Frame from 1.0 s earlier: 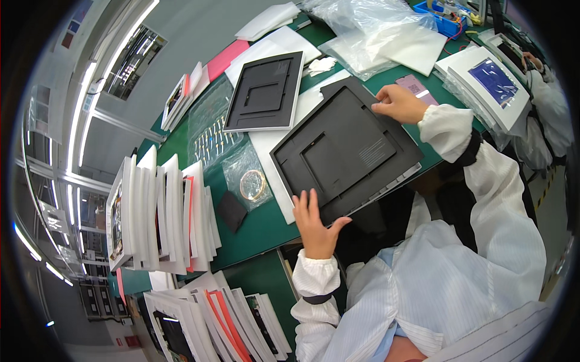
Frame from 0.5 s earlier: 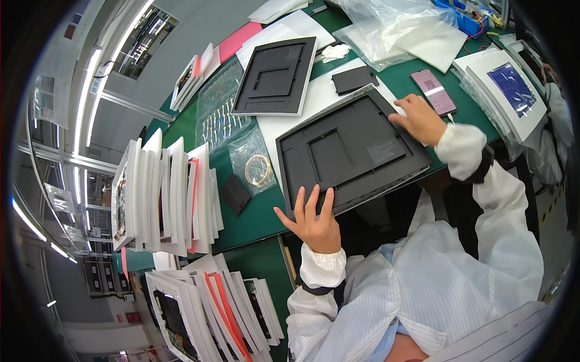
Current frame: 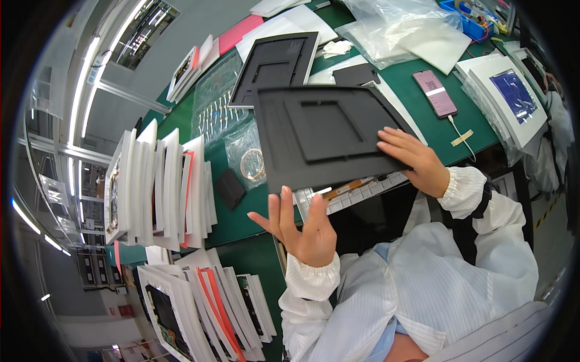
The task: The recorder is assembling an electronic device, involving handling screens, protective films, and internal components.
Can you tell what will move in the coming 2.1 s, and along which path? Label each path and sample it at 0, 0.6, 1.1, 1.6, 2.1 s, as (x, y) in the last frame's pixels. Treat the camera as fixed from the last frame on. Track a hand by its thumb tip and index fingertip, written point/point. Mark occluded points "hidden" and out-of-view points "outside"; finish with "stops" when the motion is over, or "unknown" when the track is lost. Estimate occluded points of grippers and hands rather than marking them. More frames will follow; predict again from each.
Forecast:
black plastic back cover: (332, 134) (418, 74) (434, 80) (438, 78) (448, 85)
left hand: (317, 200)/(321, 195) (352, 170)/(350, 152) (356, 146)/(356, 122) (359, 114)/(346, 82) (356, 111)/(352, 80)
right hand: (406, 165)/(382, 145) (427, 148)/(430, 133) (430, 148)/(431, 140) (430, 148)/(432, 139) (433, 152)/(437, 142)

